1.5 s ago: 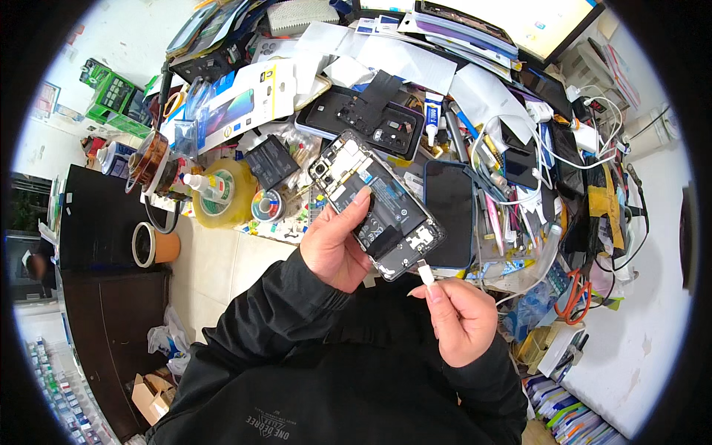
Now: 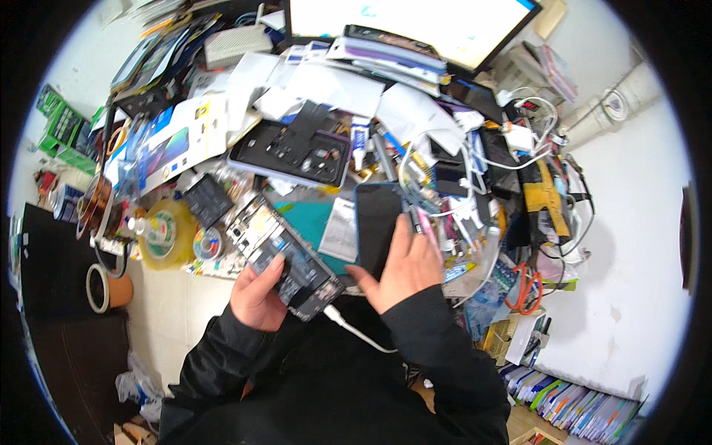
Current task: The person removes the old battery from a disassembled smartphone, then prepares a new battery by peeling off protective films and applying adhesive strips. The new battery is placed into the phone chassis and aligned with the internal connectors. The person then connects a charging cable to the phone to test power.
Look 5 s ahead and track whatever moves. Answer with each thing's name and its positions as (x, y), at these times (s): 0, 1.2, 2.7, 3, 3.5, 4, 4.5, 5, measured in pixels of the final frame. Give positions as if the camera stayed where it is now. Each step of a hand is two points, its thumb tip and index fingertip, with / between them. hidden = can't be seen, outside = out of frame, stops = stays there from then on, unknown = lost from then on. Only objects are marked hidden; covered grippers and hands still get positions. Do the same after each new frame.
disassembled smartphone: (285, 257) (307, 235) (307, 235) (307, 235) (308, 234) (307, 235) (305, 231) (340, 223)
white charging cable: (337, 318) (344, 297) (349, 291) (349, 291) (349, 291) (349, 291) (365, 296) (380, 300)
smartphone in blue case: (380, 228) (463, 156) stops
left hand: (275, 258)/(290, 241) (295, 233)/(307, 218) (250, 232)/(297, 212) (252, 233)/(298, 211) (250, 233)/(297, 212) (249, 232)/(298, 213) (239, 232)/(310, 209) (286, 262)/(316, 210)
right hand: (361, 265)/(409, 216) (452, 181)/(485, 160) (394, 249)/(400, 254) (394, 248)/(401, 253) (394, 247)/(401, 252) (395, 244)/(400, 248) (340, 300)/(347, 251) (376, 285)/(374, 246)

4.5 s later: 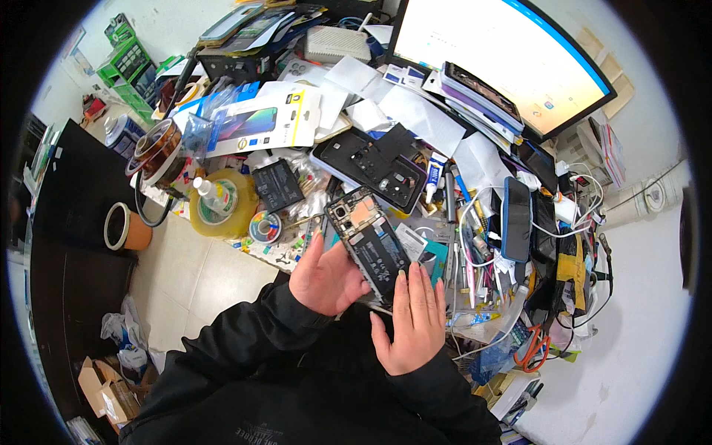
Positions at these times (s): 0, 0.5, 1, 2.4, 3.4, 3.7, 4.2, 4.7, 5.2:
disassembled smartphone: (372, 245) (403, 247) (445, 255) (442, 261) (435, 259) (444, 264) (425, 260) (414, 259) (392, 256)
white charging cable: (403, 318) (415, 325) (428, 333) (425, 336) (421, 334) (433, 334) (435, 340) hidden hidden
left hand: (312, 227)/(379, 226) (357, 270)/(386, 228) (350, 271)/(397, 243) (348, 276)/(397, 250) (346, 273)/(398, 252) (369, 302)/(397, 270) (388, 337)/(396, 281) (403, 340)/(401, 271) (387, 331)/(387, 266)
right hand: (381, 316)/(403, 274) (418, 311)/(427, 276) (447, 317)/(446, 282) (445, 323)/(440, 290) (438, 321)/(436, 291) (448, 318)/(447, 292) (439, 312)/(440, 289) (436, 310)/(438, 286) (407, 309)/(417, 280)

